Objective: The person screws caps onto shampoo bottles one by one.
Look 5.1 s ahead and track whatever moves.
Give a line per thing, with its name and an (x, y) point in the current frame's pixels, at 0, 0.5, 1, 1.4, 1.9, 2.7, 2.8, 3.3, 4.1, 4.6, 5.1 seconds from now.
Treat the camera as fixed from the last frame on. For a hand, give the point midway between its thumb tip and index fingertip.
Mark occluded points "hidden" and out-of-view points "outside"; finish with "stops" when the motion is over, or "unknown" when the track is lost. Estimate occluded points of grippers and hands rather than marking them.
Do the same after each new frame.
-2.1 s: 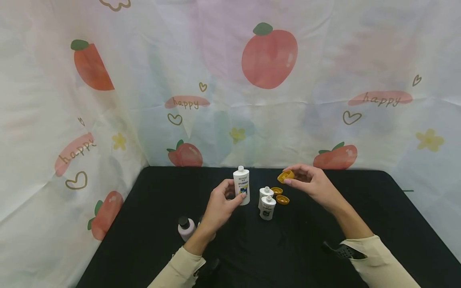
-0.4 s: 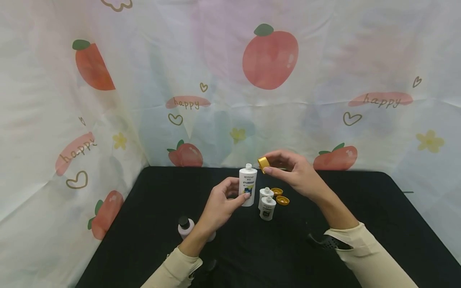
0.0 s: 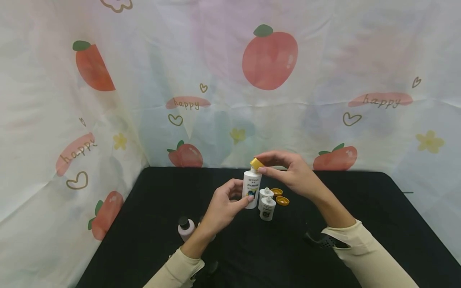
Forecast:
right hand: (267, 165) (262, 168) (260, 170) (262, 169) (264, 172) (262, 171) (262, 172) (263, 173) (266, 173) (262, 173) (264, 176)

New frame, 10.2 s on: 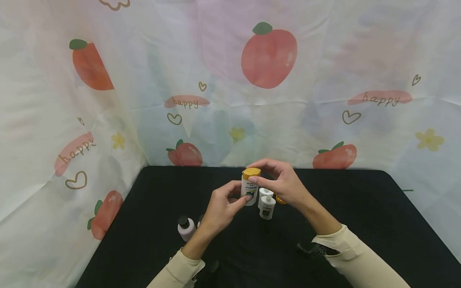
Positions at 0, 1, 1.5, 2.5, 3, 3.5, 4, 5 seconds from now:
white shampoo bottle: (249, 190) (249, 191) (248, 193) (239, 209) (234, 214) (231, 218) (229, 222) (227, 225)
gold oval bottle cap: (251, 173) (252, 173) (250, 176) (238, 194) (233, 201) (229, 206) (227, 211) (226, 213)
left hand: (258, 191) (258, 191) (257, 193) (248, 200) (244, 205) (239, 212) stops
right hand: (259, 174) (258, 174) (256, 178) (243, 195) (240, 201) (235, 206) (233, 211) (234, 211)

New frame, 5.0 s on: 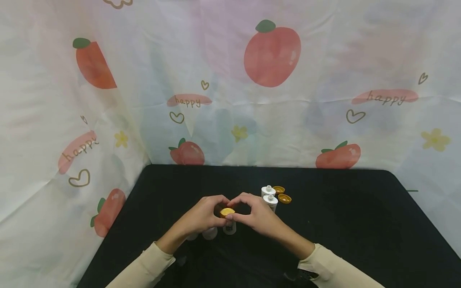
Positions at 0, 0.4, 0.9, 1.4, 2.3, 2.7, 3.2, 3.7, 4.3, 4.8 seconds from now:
white shampoo bottle: (271, 204) (271, 204) (271, 204) (271, 204) (271, 208) (271, 209) (272, 211) (271, 210) (269, 197) (259, 187)
gold oval bottle cap: (285, 198) (285, 198) (285, 198) (285, 198) (285, 198) (284, 197) (283, 197) (285, 194) (285, 184) (285, 181)
left hand: (240, 214) (249, 205) (263, 199) (276, 198) (281, 201) (281, 205) (281, 210) (279, 208) (278, 193) (269, 178)
right hand: (236, 211) (252, 192) (277, 181) (288, 188) (291, 197) (291, 196) (291, 198) (292, 194) (292, 185) (291, 181)

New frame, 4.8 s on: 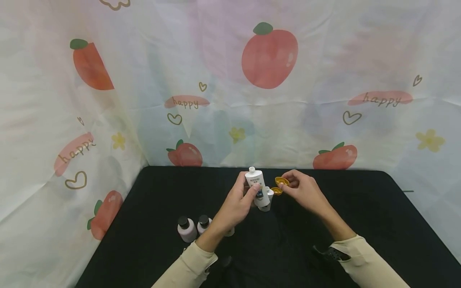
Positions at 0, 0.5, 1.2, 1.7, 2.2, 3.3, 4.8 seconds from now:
white shampoo bottle: (257, 188) (253, 182) (249, 178) (245, 177) (247, 181) (254, 186) (254, 187)
gold oval bottle cap: (282, 182) (282, 177) (280, 173) (278, 170) (271, 168) (260, 163) (257, 169)
left hand: (267, 179) (264, 180) (260, 185) (255, 182) (255, 187) (262, 191) (263, 192)
right hand: (288, 182) (288, 177) (286, 174) (284, 172) (278, 170) (268, 164) (265, 166)

